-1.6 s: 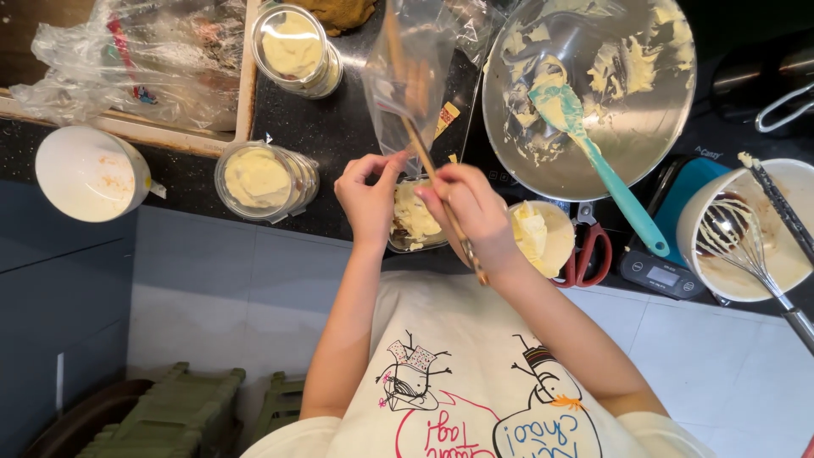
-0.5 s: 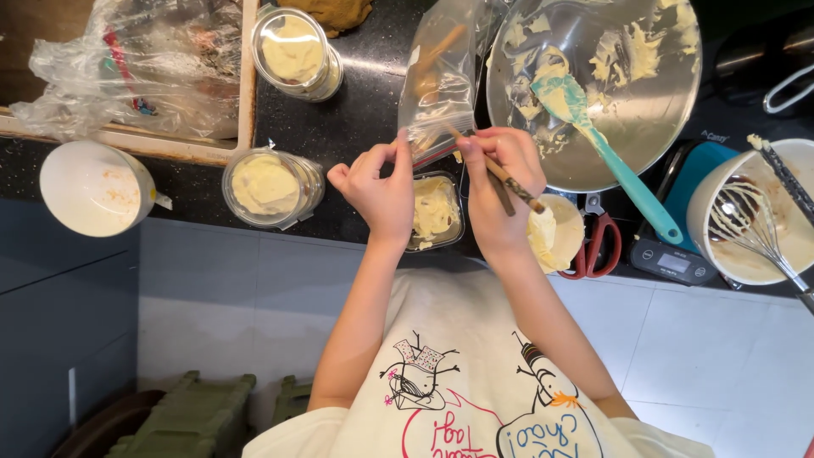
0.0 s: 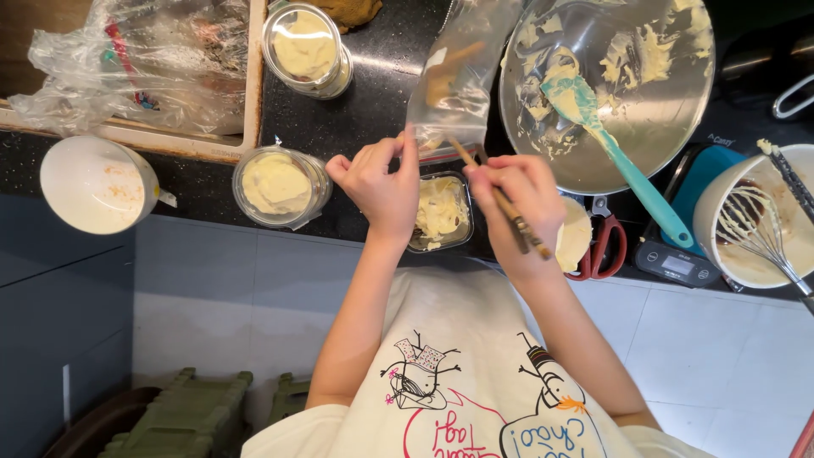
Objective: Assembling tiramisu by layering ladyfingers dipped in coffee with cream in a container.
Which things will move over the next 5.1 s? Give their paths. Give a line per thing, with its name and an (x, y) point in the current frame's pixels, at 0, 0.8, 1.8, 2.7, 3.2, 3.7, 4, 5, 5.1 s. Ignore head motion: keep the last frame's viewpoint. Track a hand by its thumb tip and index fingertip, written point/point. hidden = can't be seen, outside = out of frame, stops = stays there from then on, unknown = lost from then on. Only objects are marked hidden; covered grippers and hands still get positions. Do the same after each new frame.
wooden chopsticks: (499, 197) (512, 205) (551, 232) (602, 260) (664, 332) outside outside outside outside
clear zip bag: (455, 79) (461, 79) (456, 71) (431, 104) stops
square plastic container with cream: (439, 211) (439, 211) (439, 211) (439, 211) (454, 225) (745, 328) outside outside outside
ladyfinger biscuit: hidden hidden (452, 119) (479, 140) (571, 190) (731, 252) (780, 266) outside outside
left hand: (412, 128)/(409, 153) (422, 121)/(414, 149) (417, 123)/(409, 139) (408, 239)/(361, 188) (431, 244)/(368, 198) (564, 307)/(482, 296) (696, 339)/(675, 318) (763, 329)/(788, 300) (764, 330)/(786, 299)
right hand: (473, 172)/(486, 174) (476, 204)/(497, 188) (556, 234)/(558, 232) (651, 280)/(669, 256) (712, 367)/(737, 349) outside outside outside outside

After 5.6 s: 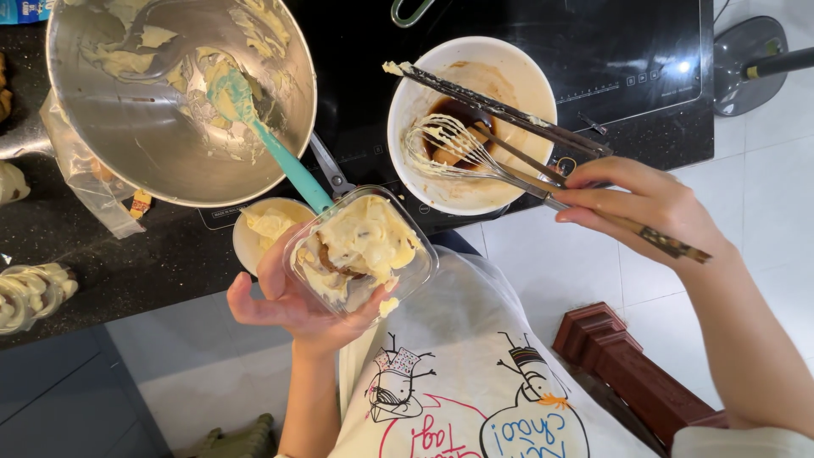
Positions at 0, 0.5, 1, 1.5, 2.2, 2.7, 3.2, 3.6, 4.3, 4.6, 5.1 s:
wooden chopsticks: (591, 197) (645, 118) (655, 214) (560, 244) (545, 229) (549, 195) (573, 176) (589, 163) (614, 124) (570, 217) (386, 290)
square plastic container with cream: (361, 251) (346, 247) (331, 239) (317, 243) (300, 244) (308, 240) (306, 254) (301, 266) (285, 291) (277, 305) (105, 382)
ladyfinger biscuit: (460, 144) hidden hidden hidden (440, 139) (443, 127) (443, 136) (446, 138) (463, 124) (410, 241) (264, 308)
metal whisk: (493, 168) (510, 172) (506, 167) (499, 154) (497, 142) (482, 149) stops
left hand: (390, 280)/(248, 278) (387, 279)/(242, 279) (383, 273)/(240, 271) (383, 273)/(235, 276) (380, 273)/(229, 278) (382, 272)/(237, 273) (386, 275)/(243, 277) (390, 277)/(251, 285) (385, 285)/(248, 305) (382, 297)/(253, 306) (278, 344)/(130, 368)
right hand: (565, 217)/(564, 194) (613, 98)/(604, 110) (671, 208)/(655, 211) (531, 251)/(539, 222) (517, 233)/(519, 212) (523, 187)/(518, 169) (551, 171)/(541, 159) (579, 147)/(576, 147) (664, 109)/(666, 110) (647, 181)/(657, 196) (389, 278)/(384, 265)

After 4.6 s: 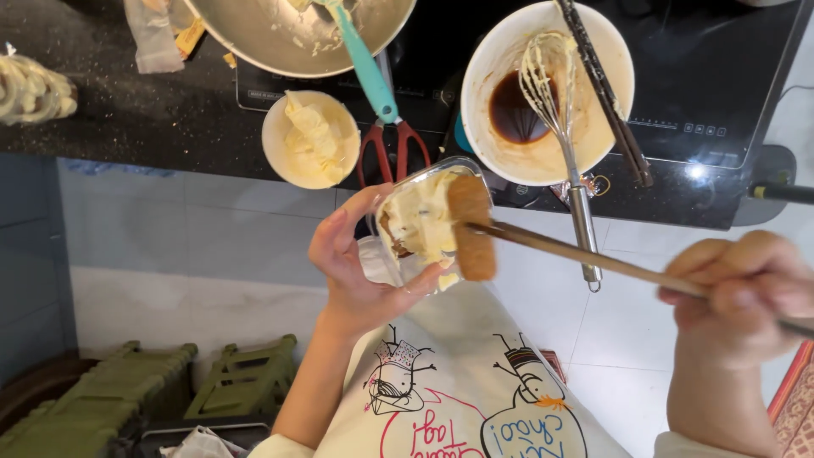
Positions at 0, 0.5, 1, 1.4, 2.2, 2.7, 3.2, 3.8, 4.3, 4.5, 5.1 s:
wooden chopsticks: (642, 274) (467, 260) (309, 234) (236, 200) (217, 167) (206, 151) (204, 137) (176, 93) (191, 107) (177, 94) (181, 92)
square plastic container with cream: (432, 226) (289, 225) (136, 165) (80, 126) (131, 120) (124, 116) (127, 119) (125, 120) stops
ladyfinger biscuit: (472, 226) (317, 222) (196, 166) (126, 129) (138, 113) (131, 109) (134, 112) (132, 114) stops
ladyfinger biscuit: hidden hidden outside outside outside outside outside outside outside outside (200, 10)
left hand: (442, 265)/(346, 216) (318, 262)/(185, 216) (168, 209)/(37, 130) (112, 172)/outside (149, 159)/(68, 88) (149, 174)/(44, 83) (146, 171)/(57, 81) (148, 175)/(53, 84) (146, 173)/(58, 83) (149, 175)/(65, 84) (147, 174)/(54, 86)
right hand: (741, 275)/(738, 291) (475, 251)/(481, 237) (325, 268)/(330, 240) (243, 218)/(262, 200) (216, 165)/(221, 165) (203, 160)/(205, 150) (197, 148)/(200, 136) (168, 95)/(164, 78) (189, 120)/(194, 107) (170, 101)/(170, 86) (178, 87)/(173, 69)

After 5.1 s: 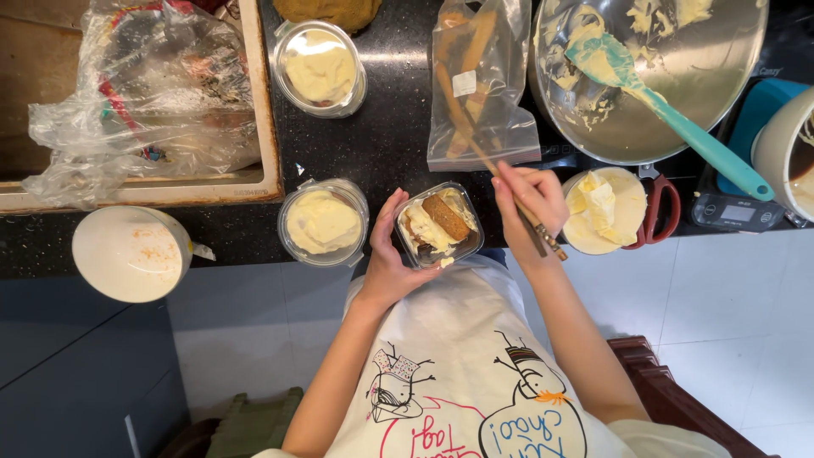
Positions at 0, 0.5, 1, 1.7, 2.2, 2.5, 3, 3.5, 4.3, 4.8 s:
wooden chopsticks: (509, 184) (585, 221) (589, 228) (620, 221) (712, 272) (795, 294) outside outside outside outside
clear zip bag: (481, 89) (489, 117) (491, 145) (492, 99) (505, 97) stops
square plastic container with cream: (438, 225) (429, 225) (423, 233) (457, 220) (465, 229) (520, 263) (700, 272) (762, 258) (772, 255) (775, 255)
ladyfinger biscuit: (445, 218) (437, 218) (433, 224) (464, 212) (475, 221) (537, 245) (719, 261) (778, 246) (788, 249) (791, 246)
ladyfinger biscuit: (453, 102) (472, 165) (496, 168) (524, 154) (598, 240) (761, 225) outside outside outside outside
left hand: (446, 264)/(392, 207) (438, 253)/(378, 207) (434, 258)/(367, 223) (461, 249)/(408, 200) (470, 258)/(415, 213) (531, 284)/(471, 253) (689, 296)/(676, 254) (746, 282)/(745, 236) (755, 285)/(759, 236) (756, 283)/(763, 234)
right hand: (499, 181)/(504, 166) (599, 210)/(601, 189) (594, 219)/(593, 201) (613, 204)/(614, 186) (750, 268)/(751, 254) outside outside outside outside outside

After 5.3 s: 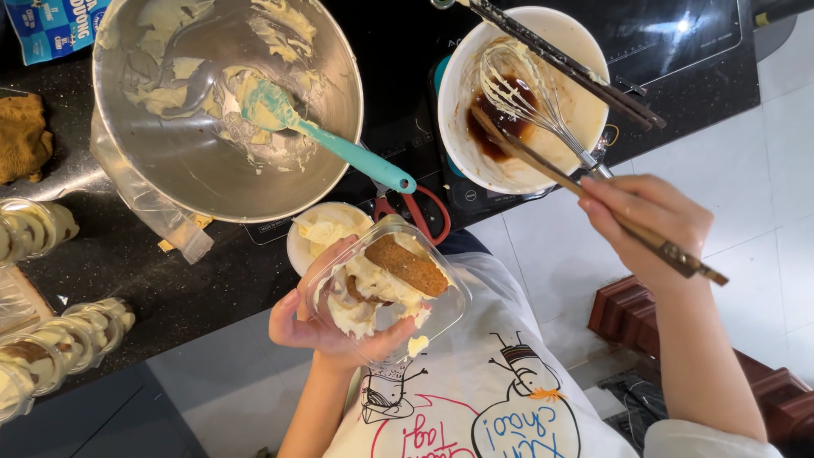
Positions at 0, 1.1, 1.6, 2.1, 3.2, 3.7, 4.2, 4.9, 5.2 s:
wooden chopsticks: (604, 204) (620, 190) (624, 159) (587, 231) (285, 304) (333, 249) (292, 295) (247, 296) (240, 289)
clear zip bag: (146, 197) (146, 197) (146, 197) (146, 197) (146, 197) (146, 197) (146, 197) (102, 192) (111, 183)
square plastic container with cream: (389, 284) (359, 294) (311, 301) (239, 338) (50, 402) (124, 355) (94, 357) stops
ladyfinger biscuit: (407, 266) (382, 271) (331, 281) (264, 321) (80, 381) (142, 341) (121, 338) stops
ladyfinger biscuit: (491, 130) (483, 133) (482, 141) (428, 241) (162, 362) (126, 363) (102, 364) stops
ladyfinger biscuit: (133, 154) (133, 154) (133, 154) (133, 154) (133, 154) (133, 154) (133, 154) (90, 148) (97, 140)
left hand: (422, 303)/(307, 295) (411, 299)/(292, 298) (386, 308)/(269, 309) (359, 325)/(228, 327) (224, 371)/(84, 372) (230, 343)/(140, 335) (208, 374)/(99, 382) (155, 247)/(130, 241) (153, 235)/(132, 228)
right hand: (577, 203)/(581, 186) (587, 184)/(573, 173) (640, 152)/(638, 156) (666, 221)/(658, 231) (316, 290)/(276, 280) (363, 257)/(356, 240) (289, 293)/(283, 288) (247, 304)/(235, 298) (241, 298)/(231, 291)

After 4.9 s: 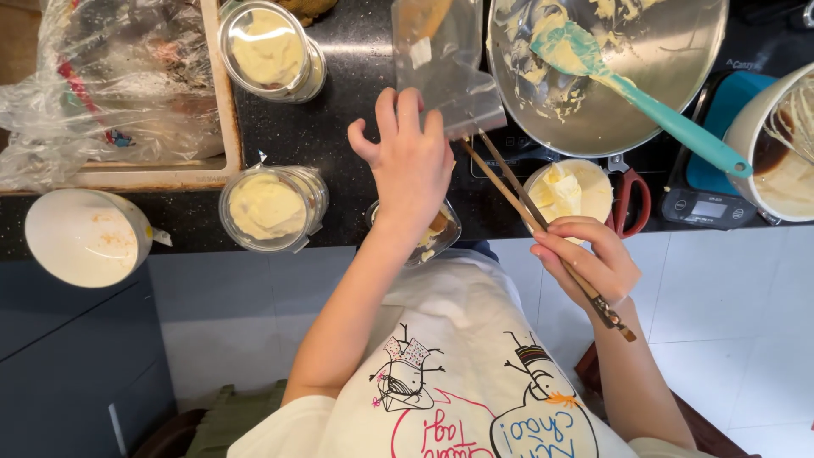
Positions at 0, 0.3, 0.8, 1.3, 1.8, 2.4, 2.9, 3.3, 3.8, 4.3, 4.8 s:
wooden chopsticks: (549, 235) (546, 224) (522, 200) (508, 165) (496, 134) (551, 193) (583, 231) (615, 261) (735, 321) outside outside
clear zip bag: (443, 66) (447, 60) (446, 49) (452, 54) (447, 56) (451, 49) (455, 85) stops
square plastic container with cream: (426, 232) (426, 232) (426, 232) (426, 232) (426, 232) (426, 232) (426, 232) (426, 232) (476, 267) (709, 275) (804, 283)
ladyfinger biscuit: (438, 221) (438, 221) (438, 221) (438, 221) (438, 221) (438, 221) (438, 221) (438, 221) (489, 264) (706, 268) (797, 279)
ladyfinger biscuit: (413, 239) (413, 239) (413, 239) (413, 239) (413, 239) (413, 239) (413, 239) (413, 239) (461, 275) (675, 279) (765, 289)
ladyfinger biscuit: (434, 15) (435, 10) (437, 1) (445, 7) (428, 20) (449, 90) (461, 165) (485, 205) (595, 241) (795, 214) outside
left hand: (439, 144)/(433, 127) (436, 130)/(433, 114) (438, 122)/(435, 119) (438, 131)/(426, 131) (455, 150)/(444, 151) (443, 125)/(431, 124) (431, 181)/(406, 144) (438, 283)/(368, 236) (481, 297)/(377, 236) (667, 313)/(572, 228) (733, 318)/(663, 241)
right hand: (531, 241)/(542, 231) (529, 233)/(542, 224) (505, 188)/(514, 176) (480, 136)/(492, 123) (482, 122)/(490, 116) (551, 192)/(552, 183) (605, 237)/(612, 229) (644, 269)/(651, 272) (769, 342)/(795, 347) outside outside

